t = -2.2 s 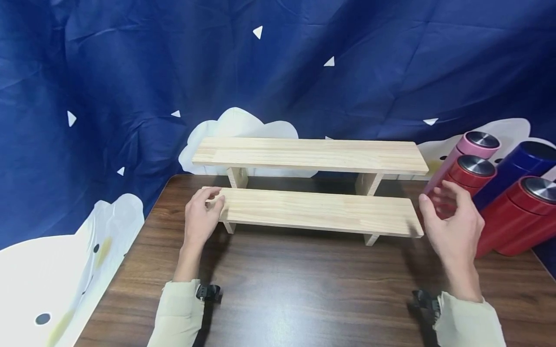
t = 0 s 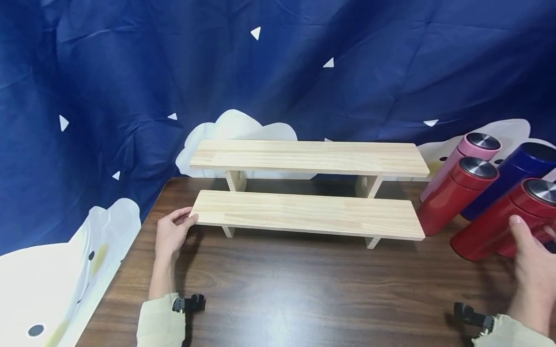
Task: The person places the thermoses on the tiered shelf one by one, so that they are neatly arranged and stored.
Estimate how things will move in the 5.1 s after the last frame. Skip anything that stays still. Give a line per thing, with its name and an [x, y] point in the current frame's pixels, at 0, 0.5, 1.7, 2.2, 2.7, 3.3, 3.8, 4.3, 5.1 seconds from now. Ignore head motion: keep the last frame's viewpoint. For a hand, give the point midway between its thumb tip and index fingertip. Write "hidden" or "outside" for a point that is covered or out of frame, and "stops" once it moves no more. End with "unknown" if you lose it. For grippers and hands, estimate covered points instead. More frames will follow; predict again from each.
red thermos with steel top: [505, 220] [505, 220] [505, 220] [505, 220] [502, 218] [504, 219] [509, 216] [505, 213] [494, 192]
right hand: [541, 222] [529, 219] [506, 230] [497, 233] [495, 234] [503, 230] [520, 224] [518, 219] [498, 203]

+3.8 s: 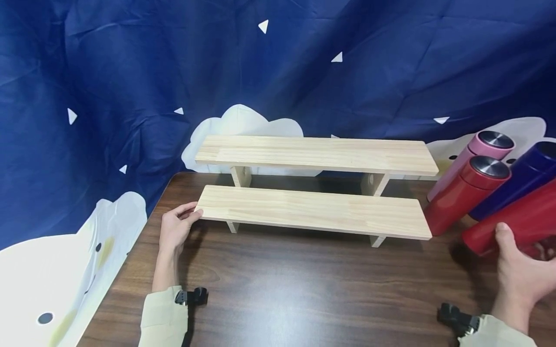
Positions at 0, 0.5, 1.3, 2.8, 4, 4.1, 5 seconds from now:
red thermos with steel top: [521, 217] [517, 214] [507, 192] [434, 148] [373, 129] [369, 126] [334, 110]
right hand: [532, 226] [530, 221] [510, 203] [422, 166] [367, 146] [364, 143] [332, 128]

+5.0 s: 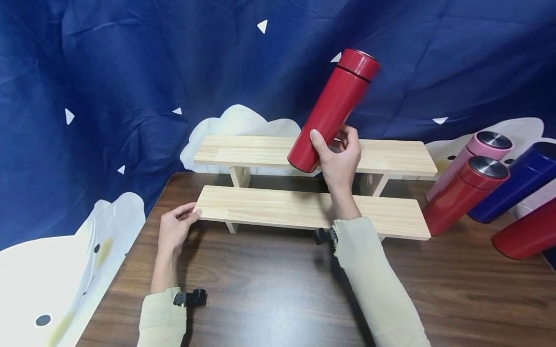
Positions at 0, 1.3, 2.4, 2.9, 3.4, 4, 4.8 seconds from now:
red thermos with steel top: [334, 111] [279, 101] [271, 101] stops
right hand: [331, 128] [286, 116] [288, 120] [311, 124] [345, 126] [375, 130] [440, 132]

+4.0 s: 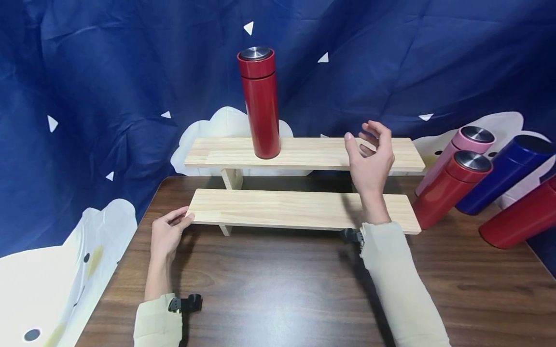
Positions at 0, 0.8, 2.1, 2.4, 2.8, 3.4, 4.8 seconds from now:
right hand: [363, 128] [426, 129] [491, 157] [489, 172] [472, 186] [455, 199] [442, 202]

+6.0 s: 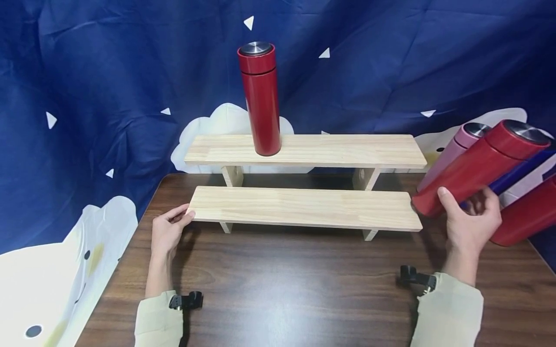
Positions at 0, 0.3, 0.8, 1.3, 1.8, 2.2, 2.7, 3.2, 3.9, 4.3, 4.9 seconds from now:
red thermos with steel top: [480, 170] [479, 166] [469, 160] [457, 142] [433, 133] [424, 124] [402, 111] [380, 105] [353, 97] [342, 95] [331, 95]
right hand: [463, 185] [462, 182] [455, 176] [442, 158] [421, 149] [411, 141] [392, 130] [372, 123] [349, 114] [340, 111] [332, 112]

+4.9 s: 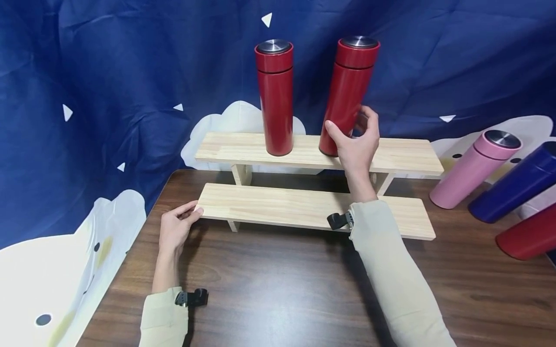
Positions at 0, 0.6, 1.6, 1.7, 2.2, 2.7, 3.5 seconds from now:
right hand: [348, 114] [346, 116] [360, 118] [364, 119] [391, 126] [417, 134] [444, 149]

